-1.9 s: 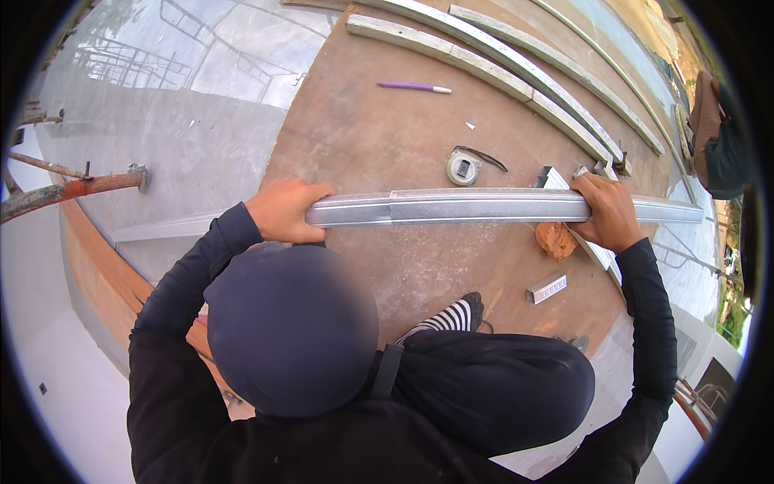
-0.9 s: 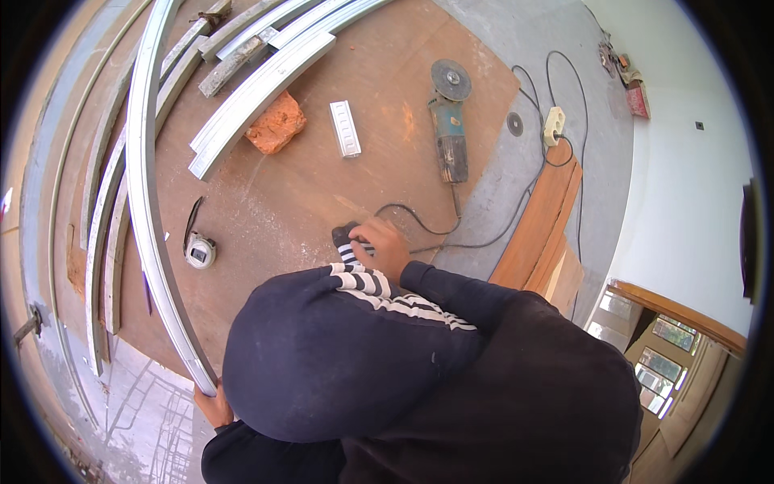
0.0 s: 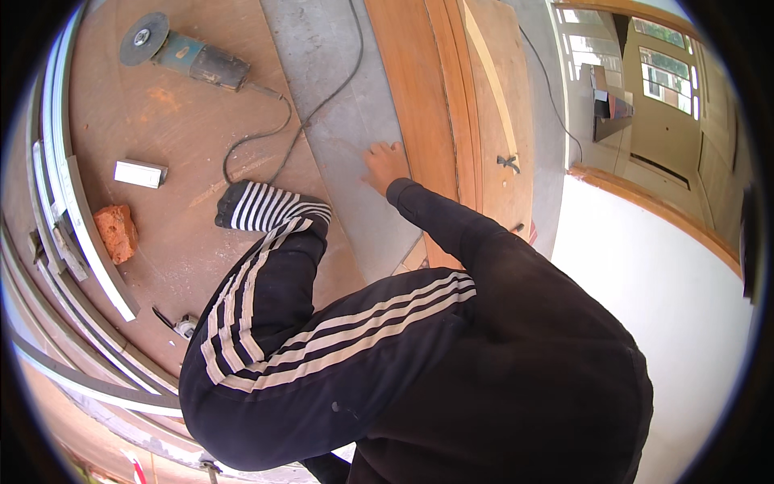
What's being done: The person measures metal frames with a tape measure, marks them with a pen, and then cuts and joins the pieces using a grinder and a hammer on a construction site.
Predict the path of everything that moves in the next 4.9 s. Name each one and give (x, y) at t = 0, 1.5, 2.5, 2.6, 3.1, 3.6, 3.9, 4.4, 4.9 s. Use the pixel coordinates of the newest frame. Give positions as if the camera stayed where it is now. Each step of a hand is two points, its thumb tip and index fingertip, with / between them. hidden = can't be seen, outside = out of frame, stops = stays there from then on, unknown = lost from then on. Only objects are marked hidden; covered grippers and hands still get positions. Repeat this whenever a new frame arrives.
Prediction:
long silver metal frame channel: (103, 392) (203, 363) (194, 361) (203, 354) (246, 359) (274, 359) (258, 344) (252, 329) (259, 327)
claw hammer with orange handle: hidden hidden (439, 148) (347, 148) (212, 239) (226, 255) (190, 246) (36, 271) (47, 256)
left hand: (220, 363)/(220, 360) (251, 370)/(250, 368) (238, 368)/(228, 376) (235, 362)/(226, 370) (271, 359)/(258, 361) (329, 374)/(323, 379) (347, 378)/(343, 383) (354, 376)/(349, 380) (356, 371)/(352, 376)
right hand: (361, 178)/(368, 165) (483, 219)/(486, 226) (442, 113)/(432, 119) (322, 122)/(328, 134) (199, 255)/(195, 244) (235, 243)/(214, 245) (200, 243)/(195, 233) (36, 269)/(33, 259) (51, 248)/(46, 246)

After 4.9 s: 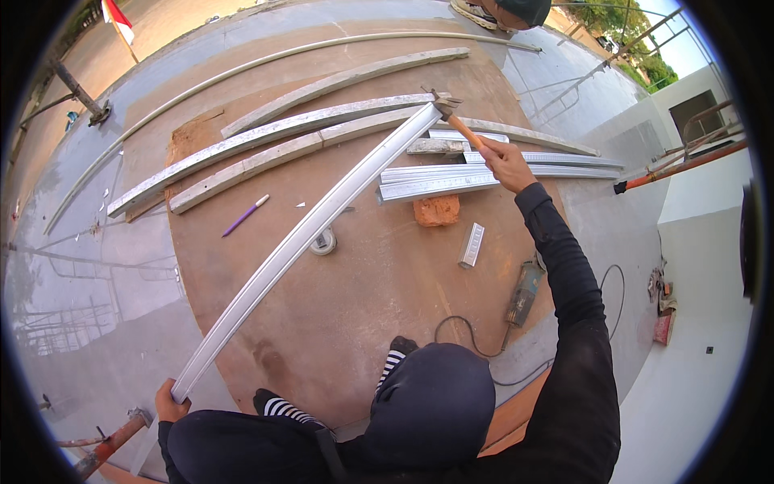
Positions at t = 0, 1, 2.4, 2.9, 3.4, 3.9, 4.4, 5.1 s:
long silver metal frame channel: (248, 298) (260, 305) (238, 345) (250, 345) (293, 318) (288, 310) (293, 314) (290, 332)
claw hammer with orange handle: (470, 136) (549, 133) (486, 130) (493, 138) (530, 149) (512, 160) (513, 175) (518, 198)
left hand: (187, 402)/(180, 394) (188, 404)/(183, 397) (212, 385)/(197, 376) (235, 379)/(217, 360) (231, 397)/(216, 383) (229, 398)/(214, 385) (234, 390)/(220, 380) (232, 392)/(214, 383)
right hand: (479, 149)/(473, 137) (540, 137)/(535, 129) (482, 127)/(478, 116) (495, 120)/(498, 139) (535, 158)/(525, 157) (518, 167)/(509, 164) (527, 170)/(520, 162) (518, 208)/(513, 204)

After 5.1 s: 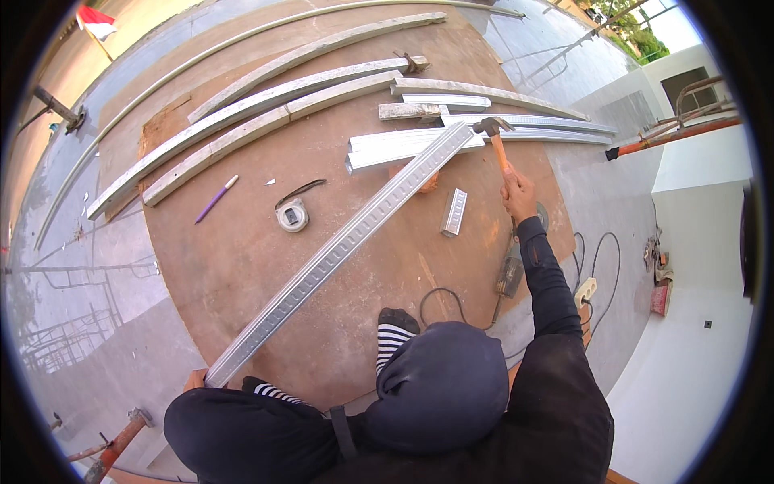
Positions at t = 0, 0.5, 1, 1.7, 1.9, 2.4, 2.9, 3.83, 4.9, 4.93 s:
long silver metal frame channel: (276, 315) (287, 310) (231, 394) (225, 389) (240, 381) (289, 293) (288, 267) (254, 285) (197, 311) (197, 311)
claw hammer with orange handle: (503, 160) (486, 227) (475, 244) (447, 286) stops
silver tape measure with green blade: (291, 214) (291, 214) (291, 214) (291, 214) (291, 214) (291, 214) (291, 214) (291, 214) (258, 236) (258, 237)
left hand: (223, 382)/(205, 374) (238, 380)/(217, 370) (275, 376)/(263, 364) (278, 373)/(270, 359) (289, 366)/(280, 350) (240, 327)/(235, 309) (195, 325)/(183, 303) (192, 327)/(175, 311) (255, 283)/(229, 253) (251, 276)/(234, 251)
right hand: (504, 171)/(499, 167) (484, 239)/(492, 237) (400, 245)/(379, 205) (482, 200)/(478, 170) (530, 191)/(521, 164) (487, 216)/(487, 196) (412, 230)/(406, 208) (369, 246)/(359, 225) (259, 220)/(245, 231) (261, 225)/(249, 235)

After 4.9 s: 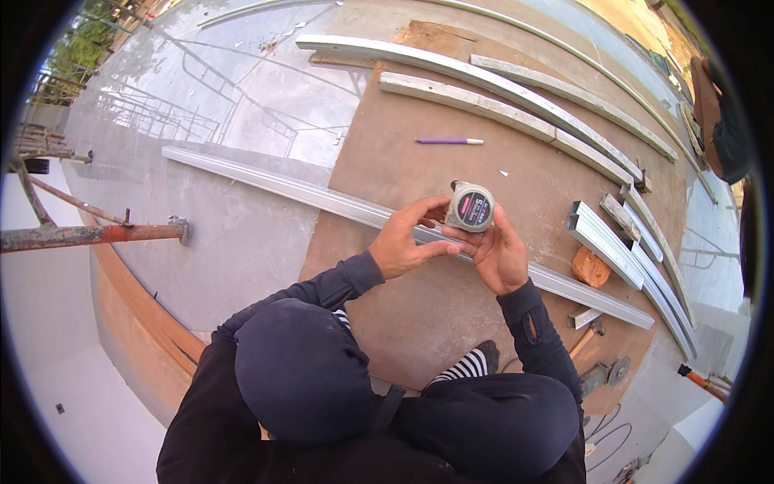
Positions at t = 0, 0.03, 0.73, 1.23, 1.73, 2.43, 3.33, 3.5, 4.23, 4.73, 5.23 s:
long silver metal frame channel: (363, 212) (363, 212) (363, 212) (363, 212) (363, 212) (363, 212) (363, 212) (363, 214) (400, 227) (400, 232) (351, 229)
silver tape measure with green blade: (470, 207) (468, 207) (446, 222) (505, 231) (417, 166) (446, 206) (463, 227) (457, 233) (437, 225) (543, 273) (556, 289)
left hand: (455, 246)/(451, 201) (457, 238)/(455, 203) (418, 215)/(409, 218) (163, 135)/(166, 136) (227, 141)/(239, 141) (214, 160)/(216, 162) (236, 161)/(238, 163) (232, 166)/(233, 171) (328, 209)/(342, 190) (240, 185)/(246, 169) (205, 186)/(210, 168)
right hand: (502, 205)/(471, 195) (502, 210)/(473, 202) (437, 240)/(427, 213) (530, 243)/(506, 229) (414, 187)/(397, 170) (445, 224)/(421, 204) (456, 246)/(436, 228) (448, 249)/(431, 234) (445, 238)/(443, 226) (552, 286)/(555, 271) (558, 299)/(561, 279)

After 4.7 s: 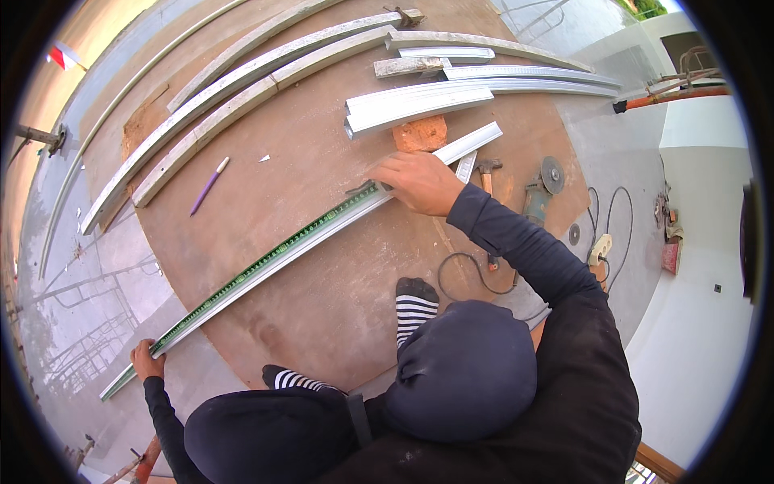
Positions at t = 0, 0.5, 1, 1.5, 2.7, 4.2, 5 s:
long silver metal frame channel: (272, 266) (247, 298) (250, 289) (221, 302) stops
silver tape measure with green blade: (387, 181) (409, 182) (387, 196) (378, 201) (361, 216) hidden (378, 203)
purple pen with white cap: (209, 185) (209, 185) (209, 185) (209, 185) (209, 185) (223, 184) (375, 237)
left hand: (161, 356)/(152, 343) (149, 379)/(138, 366) (151, 383)/(141, 370) (145, 262)/(140, 243) (331, 235)/(322, 227) (329, 238)/(350, 221) (328, 234)/(353, 219)
right hand: (392, 190)/(379, 179) (411, 193)/(393, 176) (389, 207)/(371, 194) (386, 209)/(368, 196) (373, 227)/(357, 203) (228, 183)/(224, 175) (362, 242)/(363, 234)

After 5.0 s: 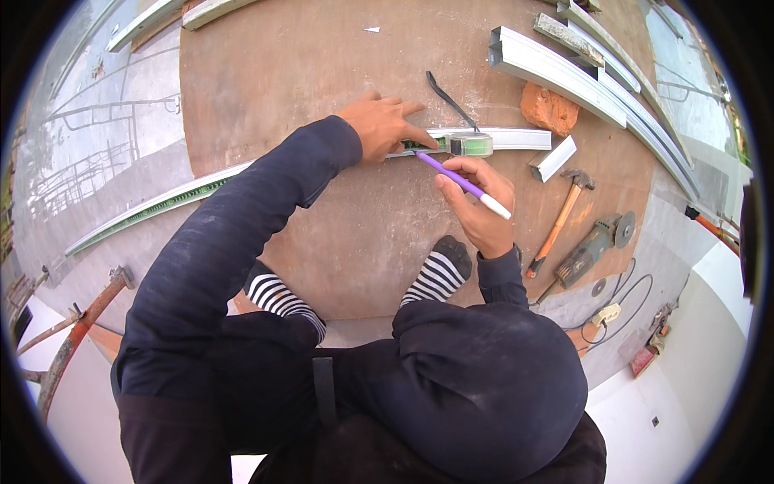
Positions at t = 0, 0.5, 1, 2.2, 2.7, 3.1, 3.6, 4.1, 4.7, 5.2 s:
silver tape measure with green blade: (469, 145) (470, 145) (470, 144) (475, 142) (467, 144) (464, 137) (445, 129) (300, 136) (268, 169) (296, 148)
purple pen with white cap: (462, 184) (450, 183) (452, 182) (447, 164) (468, 203) (445, 206) stops
left hand: (397, 146)/(433, 146) (398, 149)/(432, 144) (397, 147)/(432, 143) (397, 147)/(430, 137) (392, 150)/(428, 142) (389, 147)/(428, 140) (392, 133)/(397, 118) (212, 172)/(205, 175) (163, 210)/(161, 215) (183, 168)/(178, 176)
right hand: (442, 179)/(446, 170) (433, 177)/(438, 165) (435, 176)/(439, 166) (428, 160)/(433, 146) (443, 191)/(450, 185) (455, 177)/(478, 159) (439, 145)/(445, 116) (314, 157)/(319, 135) (279, 194)/(287, 172) (294, 170)/(302, 147)

